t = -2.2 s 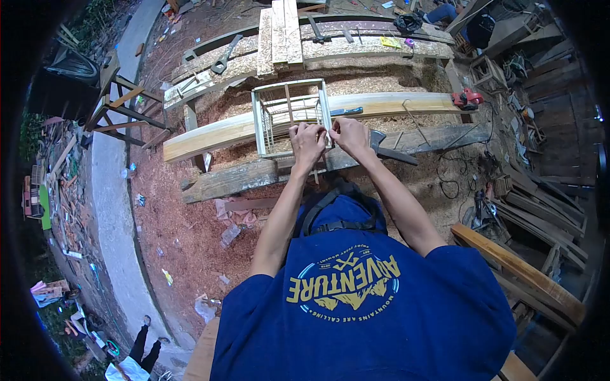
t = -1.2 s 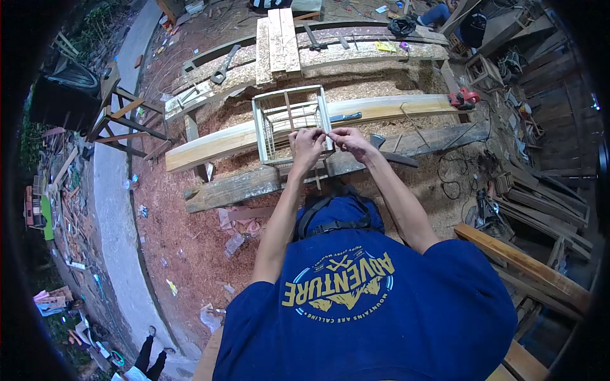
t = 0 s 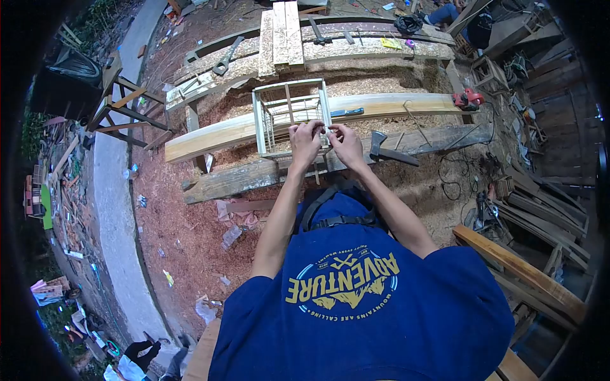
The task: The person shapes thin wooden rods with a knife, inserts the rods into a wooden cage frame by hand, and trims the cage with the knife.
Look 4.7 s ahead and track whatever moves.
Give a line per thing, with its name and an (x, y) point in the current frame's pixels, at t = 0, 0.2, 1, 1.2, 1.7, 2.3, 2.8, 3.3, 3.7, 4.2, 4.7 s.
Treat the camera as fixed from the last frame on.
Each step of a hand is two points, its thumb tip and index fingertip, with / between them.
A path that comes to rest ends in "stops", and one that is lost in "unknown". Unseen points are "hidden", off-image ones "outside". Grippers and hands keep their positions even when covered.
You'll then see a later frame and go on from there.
left hand: (321, 128)/(323, 124) (321, 128)/(322, 124) (319, 128)/(320, 125) (321, 128)/(321, 125) (317, 131)/(321, 128) (311, 139)/(323, 132) stops
right hand: (328, 134)/(331, 130) (327, 129)/(329, 127) (322, 135)/(324, 134) (321, 135)/(323, 134) (347, 140)/(352, 130) (330, 140)/(335, 126) stops

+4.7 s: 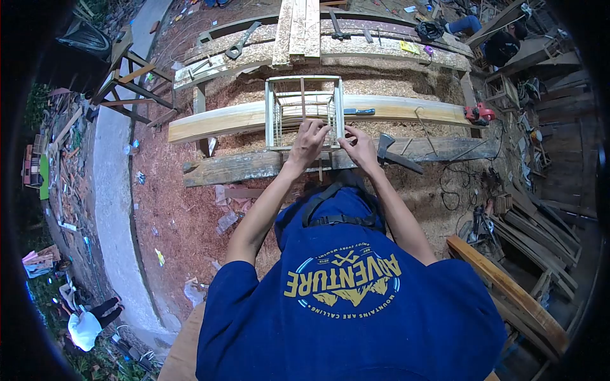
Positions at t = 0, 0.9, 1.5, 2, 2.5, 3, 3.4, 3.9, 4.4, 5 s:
left hand: (324, 136)/(329, 128) (323, 145)/(325, 128) (324, 145)/(324, 130) (310, 145)/(306, 127) (308, 145)/(294, 128) (309, 146)/(296, 129) stops
right hand: (340, 140)/(344, 128) (339, 139)/(344, 127) (340, 139)/(345, 127) (340, 139)/(345, 126) (321, 134)/(322, 130) (320, 132)/(321, 128) (322, 132)/(324, 129) (322, 133)/(323, 131) (317, 127)/(319, 125) (316, 130)/(319, 123)

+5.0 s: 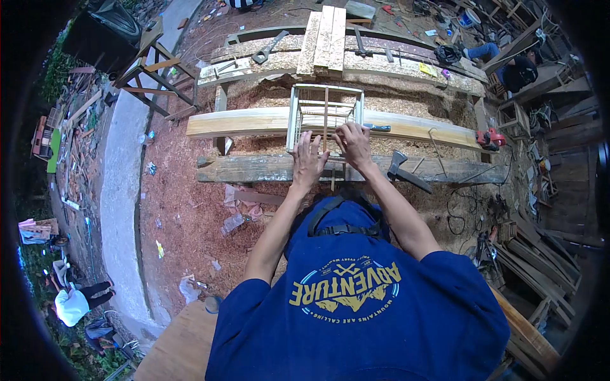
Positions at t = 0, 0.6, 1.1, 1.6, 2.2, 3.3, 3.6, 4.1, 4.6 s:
wooden cage frame: (326, 121) (325, 122) (326, 121) (328, 122) (323, 125) (314, 135) stops
left hand: (327, 152)/(318, 137) (328, 137)/(320, 121) (327, 136)/(320, 120) (327, 137)/(320, 119) (328, 135)/(322, 117) (448, 166)/(445, 159) (443, 162)/(439, 159) (436, 158)/(431, 157) (432, 136)/(429, 128)
right hand: (335, 137)/(339, 130) (334, 136)/(338, 123) (331, 117)/(334, 116) (332, 121)/(335, 118) (339, 126)/(340, 120) (459, 179)/(459, 179) (452, 165)/(453, 162) (443, 165)/(445, 160) (439, 145)/(438, 139)

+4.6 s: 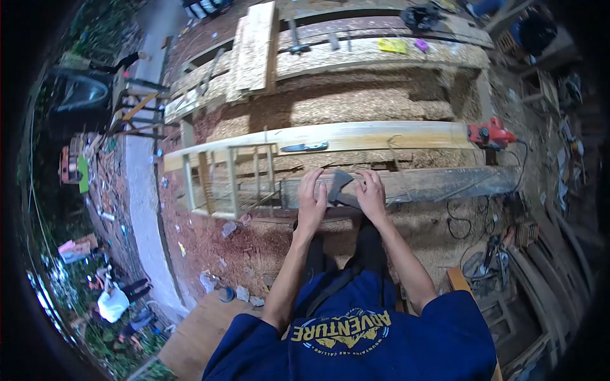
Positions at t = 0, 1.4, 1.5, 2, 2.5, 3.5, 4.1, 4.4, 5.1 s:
wooden cage frame: (229, 181) (349, 145) (371, 146) (400, 160) (405, 172) (398, 175) stops
knife with dark handle: (304, 147) (304, 147) (304, 147) (304, 147) (304, 147) (304, 147) (290, 150) (252, 171) (173, 213)
long wooden rod: (268, 169) (268, 169) (268, 169) (268, 169) (268, 169) (268, 169) (267, 160) (232, 163) (173, 216)
left hand: (323, 185)/(321, 171) (291, 205)/(284, 185) (322, 202)/(315, 181) (371, 200)/(367, 184) (376, 206)/(375, 194) (264, 201)/(267, 197) (261, 173)/(265, 175) (226, 178)/(233, 179) (166, 241)/(174, 240)
right hand: (357, 182)/(359, 172) (390, 192)/(398, 174) (415, 189)/(422, 172) (441, 188)/(447, 175) (447, 196)/(457, 183) (279, 197)/(277, 178) (290, 156)/(290, 150) (239, 181)/(243, 179) (161, 231)/(166, 224)

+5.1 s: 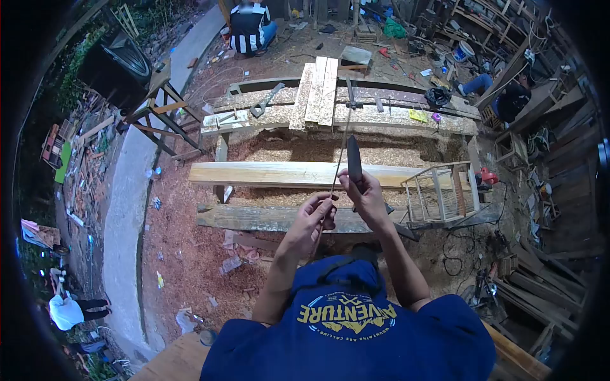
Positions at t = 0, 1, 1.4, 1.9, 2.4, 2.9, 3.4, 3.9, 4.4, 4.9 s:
knife with dark handle: (356, 167) (303, 228) (311, 218) (311, 205) (301, 201) (304, 214) (309, 215) (312, 199) (312, 208) (314, 207)
long wooden rod: (335, 176) (317, 184) (314, 186) (299, 180) (308, 179) (317, 187) (317, 191) (293, 178) (297, 187) (313, 200)
left hand: (327, 198)/(335, 198) (301, 228)/(304, 230) (303, 223)/(305, 230) (295, 205)/(301, 209) (300, 207)/(307, 210) (306, 218)/(307, 220) (309, 223)/(311, 230) (287, 211)/(291, 223) (296, 211)/(302, 218) (306, 220)/(309, 230)
right hand: (344, 178)/(340, 177) (304, 238)/(309, 222) (312, 225)/(314, 208) (319, 216)/(319, 205) (310, 217)/(311, 209) (313, 224)/(314, 217) (319, 224)/(323, 216) (320, 212)/(323, 207) (320, 221)/(326, 215) (321, 217)/(332, 209)

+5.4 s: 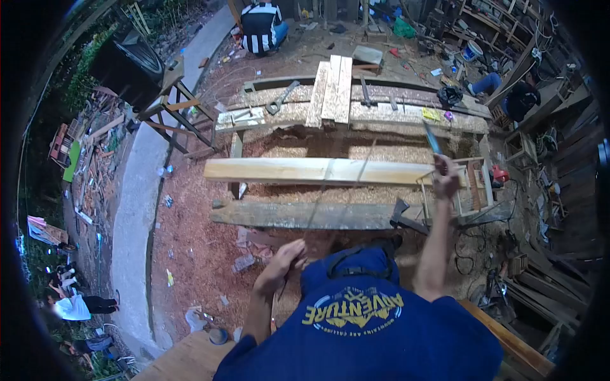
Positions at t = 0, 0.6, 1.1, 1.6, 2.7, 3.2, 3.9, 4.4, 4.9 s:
knife with dark handle: (436, 148) (356, 186) (360, 180) (372, 171) (362, 139) (391, 148) (353, 152) (364, 153) (372, 169)
long wooden rod: (309, 227) (343, 196) (342, 177) (327, 184) (334, 174) stops
thin wooden sliver: (364, 164) hidden hidden hidden (350, 173) (372, 177) (342, 180) (345, 169) (332, 166)
left hand: (301, 240)/(299, 254) (338, 210)/(346, 220) (342, 191)/(348, 199) (323, 199)/(328, 203) (345, 182)/(351, 182) (366, 191)/(374, 188) (339, 191)/(344, 187) (338, 190)/(343, 189) (332, 183)/(337, 176)
right hand: (423, 159)/(423, 159) (361, 196)/(362, 199) (351, 189)/(351, 191) (365, 181)/(366, 189) (352, 158)/(350, 158) (382, 165)/(379, 168) (343, 176)/(343, 172) (347, 182)/(346, 176) (361, 186)/(362, 186)

